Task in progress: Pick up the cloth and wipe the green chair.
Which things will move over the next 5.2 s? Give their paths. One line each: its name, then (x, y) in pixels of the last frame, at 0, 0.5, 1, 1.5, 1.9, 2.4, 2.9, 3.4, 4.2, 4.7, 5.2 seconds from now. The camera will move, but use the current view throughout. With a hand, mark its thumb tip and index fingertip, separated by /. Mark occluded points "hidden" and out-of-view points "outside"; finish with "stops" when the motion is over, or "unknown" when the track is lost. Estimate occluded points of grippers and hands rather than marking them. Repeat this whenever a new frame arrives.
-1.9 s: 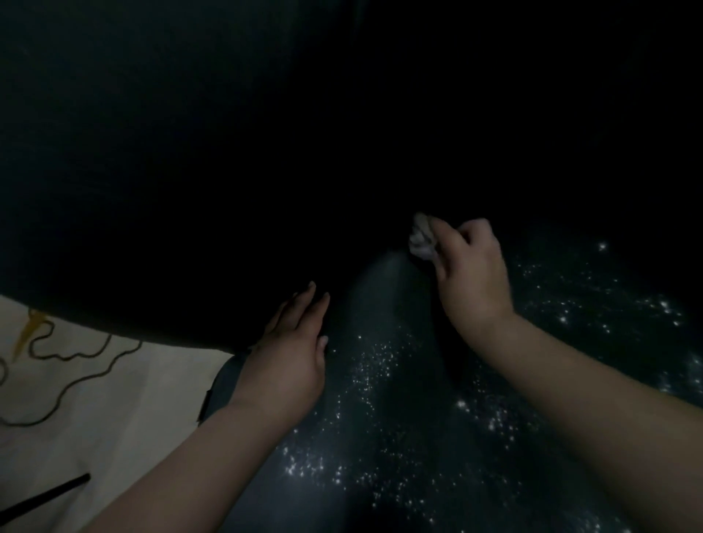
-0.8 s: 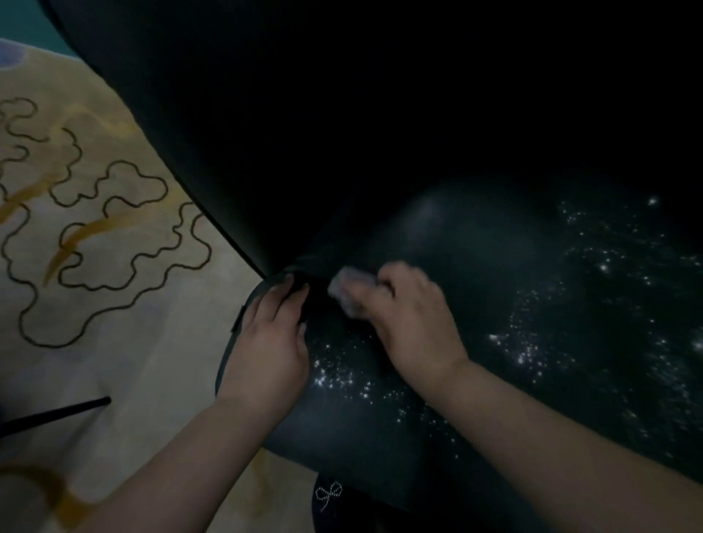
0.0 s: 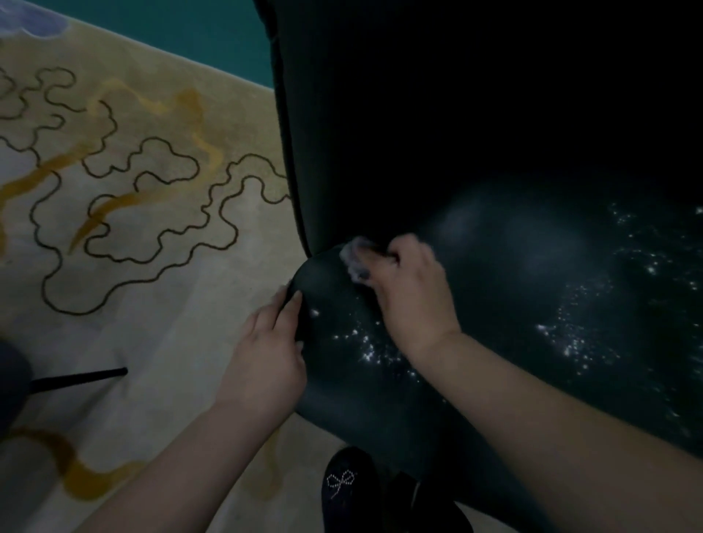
small grey cloth: (357, 259) (323, 313) (331, 304) (306, 330) (333, 348) (400, 361) (453, 322) (456, 326) (548, 361) (523, 329) (609, 275)
left hand: (297, 333)/(296, 279) (281, 352)/(277, 296) (282, 353)/(277, 300) (270, 365)/(272, 314) (314, 367)/(277, 305) (342, 379)/(283, 309) (350, 375)/(311, 306) (377, 369)/(344, 300) (457, 383)/(427, 302) (478, 365)/(451, 293) (516, 316)/(498, 252)
right hand: (376, 280)/(361, 243) (347, 339)/(322, 301) (356, 322)/(333, 290) (332, 332)/(299, 326) (363, 358)/(325, 343) (425, 357)/(390, 345) (482, 321)/(453, 299) (455, 342)/(462, 323) (566, 378)/(550, 346) (546, 338)/(526, 310) (623, 299)/(622, 259)

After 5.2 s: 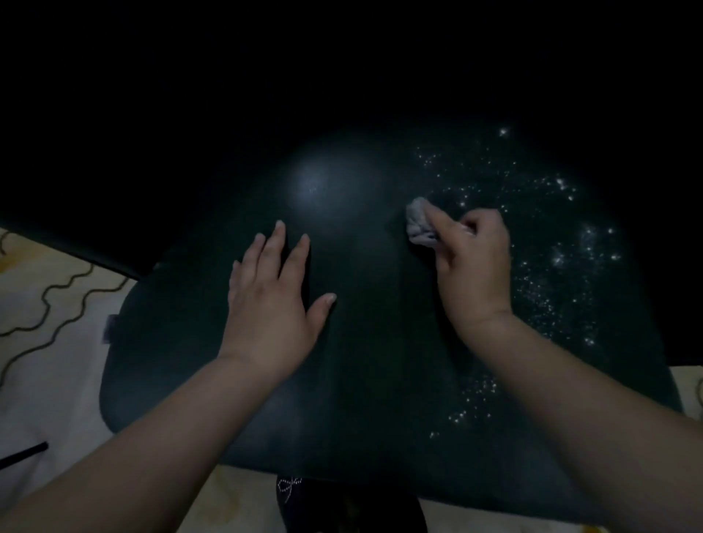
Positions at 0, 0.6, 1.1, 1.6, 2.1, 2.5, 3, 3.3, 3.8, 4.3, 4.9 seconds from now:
small grey cloth: (421, 222) (404, 251) (402, 194) (449, 131) (516, 132) (529, 121) (566, 182) (582, 173) (597, 244) (571, 263) (515, 239)
left hand: (332, 290)/(301, 231) (365, 246)/(335, 188) (391, 221)/(355, 154) (416, 219)/(377, 137) (444, 222)/(411, 132) (442, 227)/(412, 137) (442, 226)/(413, 138) (442, 226)/(430, 153) (482, 228)/(497, 168) (454, 225)/(465, 178) (459, 235)/(470, 189)
right hand: (440, 241)/(424, 203) (420, 271)/(403, 232) (422, 227)/(407, 176) (461, 147)/(456, 116) (524, 157)/(531, 118) (546, 136)/(541, 105) (570, 203)/(574, 176) (589, 192)/(588, 168) (591, 267)/(610, 240) (560, 265)/(567, 269) (523, 264)/(526, 229)

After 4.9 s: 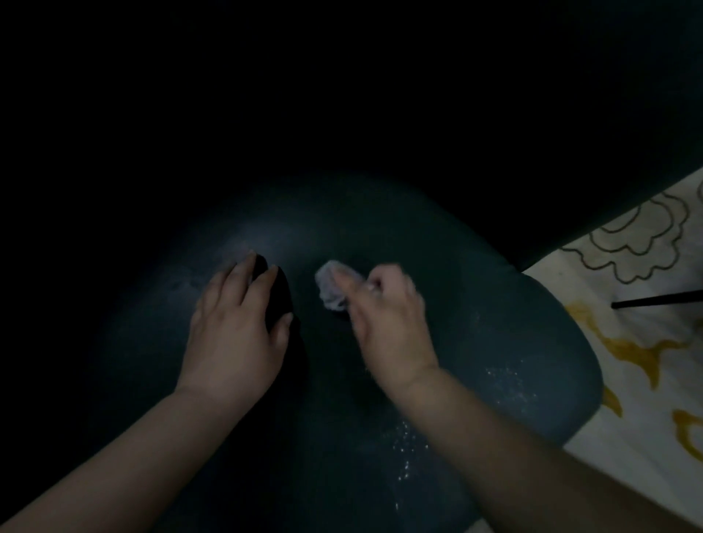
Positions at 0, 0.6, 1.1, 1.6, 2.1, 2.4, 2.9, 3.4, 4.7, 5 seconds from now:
small grey cloth: (335, 285) (339, 308) (369, 380) (425, 359) (467, 299) (435, 349) (435, 337) (433, 412) (465, 404) (524, 367)
left hand: (288, 318)/(269, 268) (274, 355)/(254, 306) (301, 388)/(269, 318) (333, 421)/(291, 347) (335, 419)/(297, 354) (340, 421)/(301, 355) (329, 440)/(296, 366) (293, 490)/(265, 413) (317, 461)/(291, 391) (313, 455)/(289, 392)
right hand: (357, 300)/(337, 270) (348, 332)/(334, 303) (388, 397)/(372, 363) (439, 367)/(428, 340) (485, 319)/(481, 281) (461, 367)/(442, 327) (460, 356)/(444, 316) (444, 443)/(447, 398) (482, 433)/(478, 381) (538, 395)/(545, 355)

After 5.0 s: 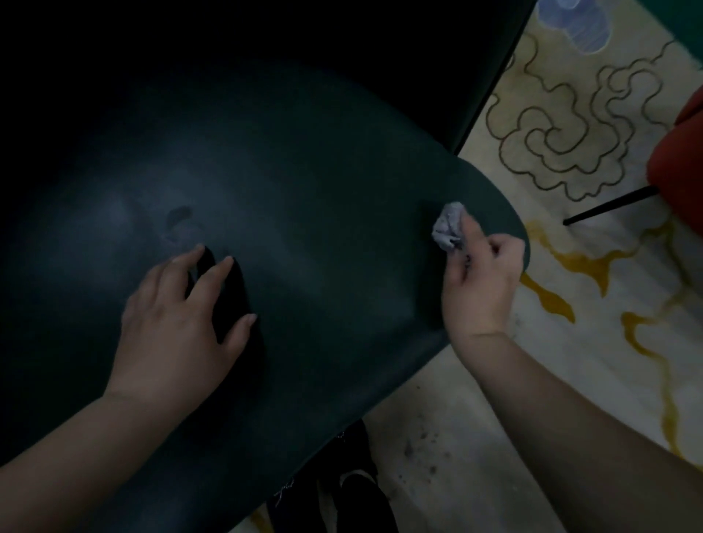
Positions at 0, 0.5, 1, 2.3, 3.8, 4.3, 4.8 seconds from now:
small grey cloth: (449, 227) (421, 208) (435, 143) (4, 244) hidden hidden hidden
left hand: (246, 321)/(218, 265) (286, 288)/(259, 232) (262, 261)/(234, 212) (47, 363)/outside unknown
right hand: (463, 251)/(468, 212) (433, 228)/(434, 192) (444, 153)/(458, 128) (27, 252)/(2, 232) unknown

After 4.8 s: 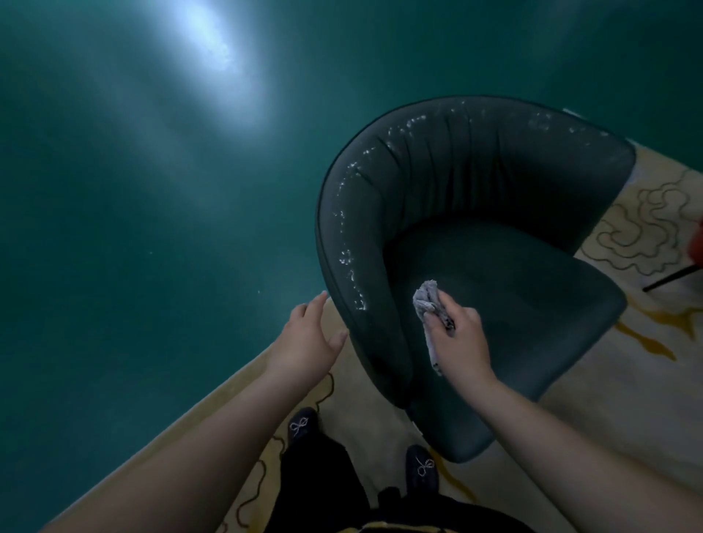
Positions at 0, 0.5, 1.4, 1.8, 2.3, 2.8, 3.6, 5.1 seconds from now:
small grey cloth: (428, 301) (400, 321) (382, 274) (369, 269) (358, 290) (350, 276) (340, 244) (337, 191)
left hand: (345, 323)/(321, 284) (334, 302)/(321, 257) (339, 288)/(318, 243) (338, 284)/(322, 241) (333, 281)/(325, 237) (329, 269)/(312, 222) (329, 254)/(313, 207) (325, 212)/(327, 168)
right hand: (431, 313)/(437, 287) (398, 324)/(409, 308) (382, 278)/(394, 262) (369, 278)/(375, 257) (365, 302)/(366, 273) (358, 290)/(355, 260) (339, 253)/(343, 227) (340, 203)/(340, 176)

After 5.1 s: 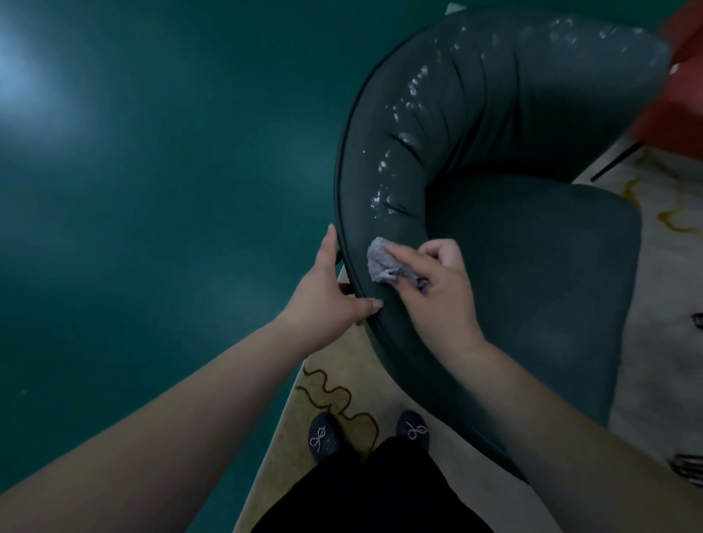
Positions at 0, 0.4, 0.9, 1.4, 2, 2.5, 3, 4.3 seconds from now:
small grey cloth: (386, 262) (384, 225) (388, 189) (392, 181) (372, 166) (388, 139) (418, 150) (408, 114)
left hand: (380, 304)/(334, 220) (371, 259)/(329, 178) (374, 235)/(327, 159) (376, 236)/(329, 159) (377, 225)/(334, 143) (377, 197)/(338, 121) (370, 167)/(353, 91) (373, 153)/(376, 85)
right hand: (392, 276)/(387, 237) (390, 241)/(387, 200) (395, 201)/(394, 163) (396, 193)/(398, 165) (376, 184)/(372, 150) (392, 154)/(395, 122) (417, 163)/(419, 151) (407, 130)/(413, 107)

